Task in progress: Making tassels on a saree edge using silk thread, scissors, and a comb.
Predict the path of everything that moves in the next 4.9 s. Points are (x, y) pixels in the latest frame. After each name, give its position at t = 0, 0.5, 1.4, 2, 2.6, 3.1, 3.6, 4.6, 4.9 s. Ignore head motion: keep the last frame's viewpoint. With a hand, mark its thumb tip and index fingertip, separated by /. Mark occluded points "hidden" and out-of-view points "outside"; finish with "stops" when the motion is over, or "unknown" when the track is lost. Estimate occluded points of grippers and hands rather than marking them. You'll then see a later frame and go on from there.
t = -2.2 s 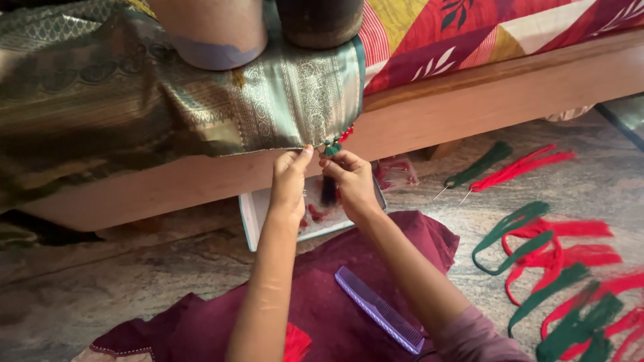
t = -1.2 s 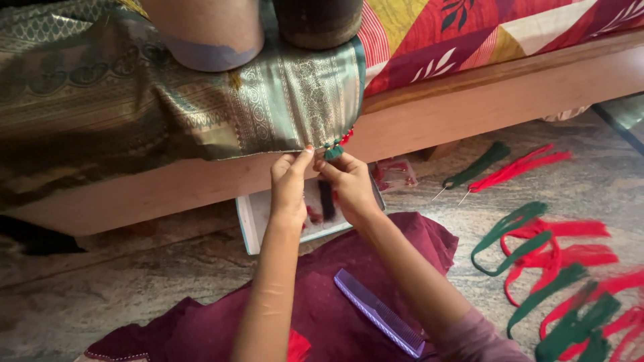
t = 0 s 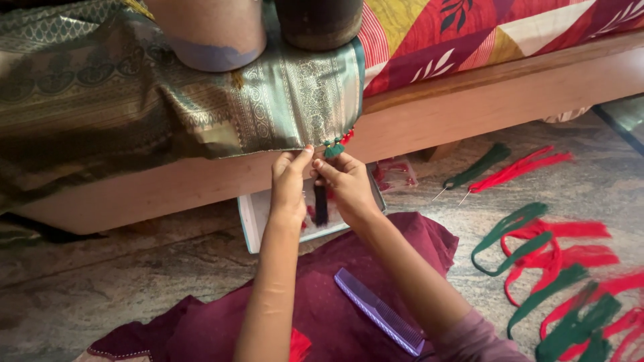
dark green silk thread bundle: (321, 203) (332, 185) (329, 191) (330, 189) (331, 193) (321, 194) (320, 185) (333, 192) (323, 187)
left hand: (308, 147)/(312, 150) (307, 146)/(313, 148) (305, 145)/(310, 148) (307, 145)/(310, 148) (306, 144)/(309, 146) (308, 145)/(310, 148) (304, 126)/(312, 134) (323, 155)/(323, 138) (317, 153)/(326, 148)
right hand: (318, 162)/(315, 158) (326, 159)/(323, 158) (323, 160)/(320, 158) (320, 158)/(318, 156) (321, 161)/(319, 160) (321, 158)/(328, 145) (312, 156)/(310, 147) (325, 135)/(323, 139) (320, 136)/(318, 132)

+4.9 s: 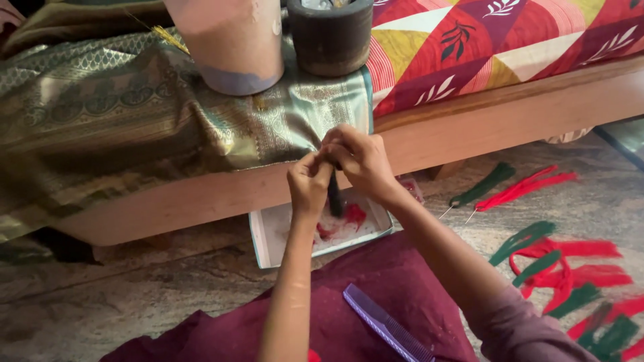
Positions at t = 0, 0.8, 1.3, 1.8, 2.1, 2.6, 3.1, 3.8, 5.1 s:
dark green silk thread bundle: (334, 193) (328, 189) (322, 153) (329, 121) (328, 114) (344, 173) (328, 192) (332, 199) (328, 201)
left hand: (328, 161)/(337, 157) (319, 160)/(330, 156) (312, 169)/(330, 158) (315, 167)/(331, 156) (321, 162)/(329, 155) (319, 163)/(309, 164) (320, 169)/(310, 176) (315, 178)/(312, 166) (321, 163)/(328, 168)
right hand: (332, 145)/(330, 141) (328, 133)/(324, 131) (334, 69)/(332, 69) (341, 29)/(344, 32) (342, 25)/(344, 28) (389, 153)/(391, 154) (334, 222)/(333, 222) (324, 172)/(323, 185) (325, 176)/(318, 181)

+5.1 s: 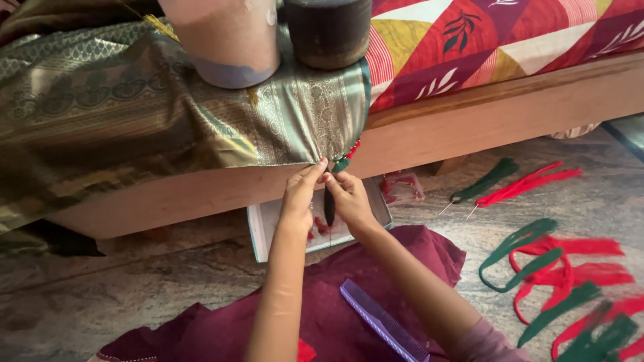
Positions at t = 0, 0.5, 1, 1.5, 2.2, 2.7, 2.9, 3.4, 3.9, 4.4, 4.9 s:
dark green silk thread bundle: (329, 201) (330, 187) (329, 184) (329, 195) (330, 190) (326, 203) (328, 204) (326, 211) (326, 176) (332, 206) (336, 210)
purple plastic comb: (384, 322) (384, 322) (387, 252) (389, 177) (400, 213) (393, 200) (389, 221) (392, 328) stops
left hand: (322, 163)/(329, 167) (324, 166)/(330, 167) (321, 160)/(328, 161) (320, 162)/(325, 162) (323, 162)/(327, 162) (321, 169)/(328, 170) (323, 170)/(332, 176) (327, 180)/(334, 181) (321, 178)/(329, 171) (329, 175)/(330, 175) (331, 179)/(334, 179)
right hand: (326, 175)/(319, 181) (339, 202)/(336, 196) (378, 252)/(369, 250) (368, 181)/(354, 174) (375, 192)/(369, 186) (361, 186)/(350, 187) (366, 205)/(363, 205) (351, 206)/(343, 195) (328, 179)/(321, 180) (330, 188)/(324, 186) (296, 119)/(293, 113)

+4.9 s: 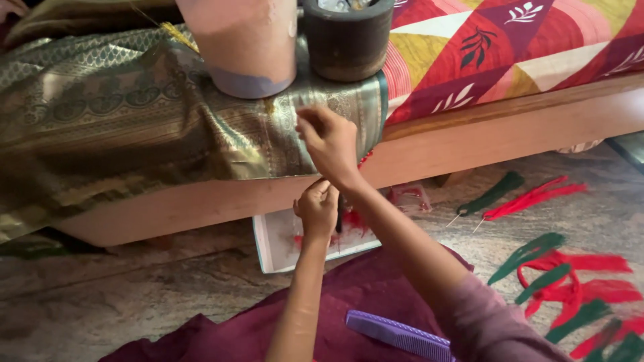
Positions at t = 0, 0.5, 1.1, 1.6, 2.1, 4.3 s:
dark green silk thread bundle: (340, 213) hidden hidden (335, 216) (337, 202) (329, 202)
thin gold thread strand: hidden hidden (292, 117) (305, 146) (283, 131) hidden
left hand: (336, 182)/(338, 182) (337, 182)/(338, 179) (336, 180)/(338, 182) (331, 181)/(332, 178) (331, 180)/(335, 181) (328, 175)/(325, 174)
right hand: (304, 121)/(301, 115) (295, 116)/(291, 114) (293, 116)/(295, 114) (313, 143)/(309, 128) (288, 127)/(283, 127) outside

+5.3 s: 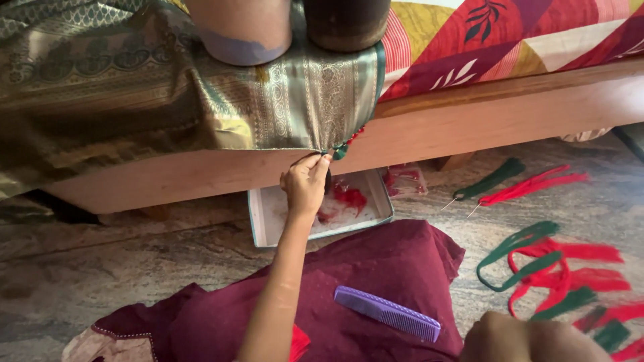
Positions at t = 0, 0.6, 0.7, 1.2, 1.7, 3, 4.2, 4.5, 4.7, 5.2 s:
dark green silk thread bundle: (328, 179) (330, 183) (330, 182) (329, 186) hidden (325, 160) (316, 158) (314, 158) (316, 168) (322, 174)
thin gold thread strand: hidden (330, 156) (332, 158) (333, 155) hidden (317, 154) (309, 149) (307, 148) (318, 151) (308, 152)

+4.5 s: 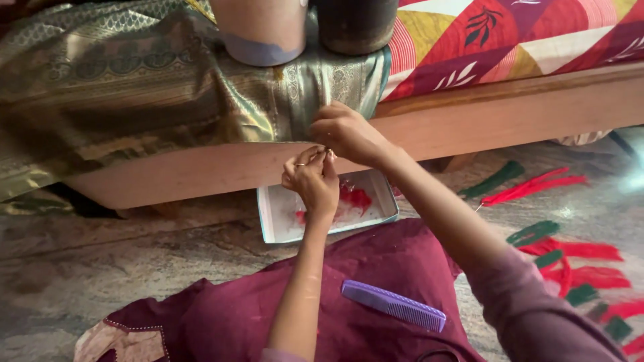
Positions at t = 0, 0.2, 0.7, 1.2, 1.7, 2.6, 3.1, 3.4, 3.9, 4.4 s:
dark green silk thread bundle: (330, 155) (332, 165) (337, 170) (342, 176) (337, 178) (343, 172) (343, 172) (343, 172) (343, 172) (344, 163)
thin gold thread strand: (322, 147) (332, 150) (323, 150) (314, 151) (320, 148) (337, 150) (340, 146) stops
left hand: (331, 155)/(328, 153) (329, 154)/(331, 152) (332, 153)/(330, 156) (330, 154)/(333, 157) (333, 154)/(332, 154) (333, 151)/(335, 146) (337, 150)/(334, 150) (333, 148)/(334, 150) (337, 147)/(336, 144) (335, 143)/(335, 142)
right hand: (325, 146)/(327, 145) (340, 150)/(335, 144) (337, 164)/(336, 153) (343, 150)/(344, 147) (340, 147)/(337, 152) (343, 150)/(344, 149) (344, 151)/(342, 144) (345, 151)/(344, 147) (349, 147)/(352, 143) (344, 152)/(346, 139)

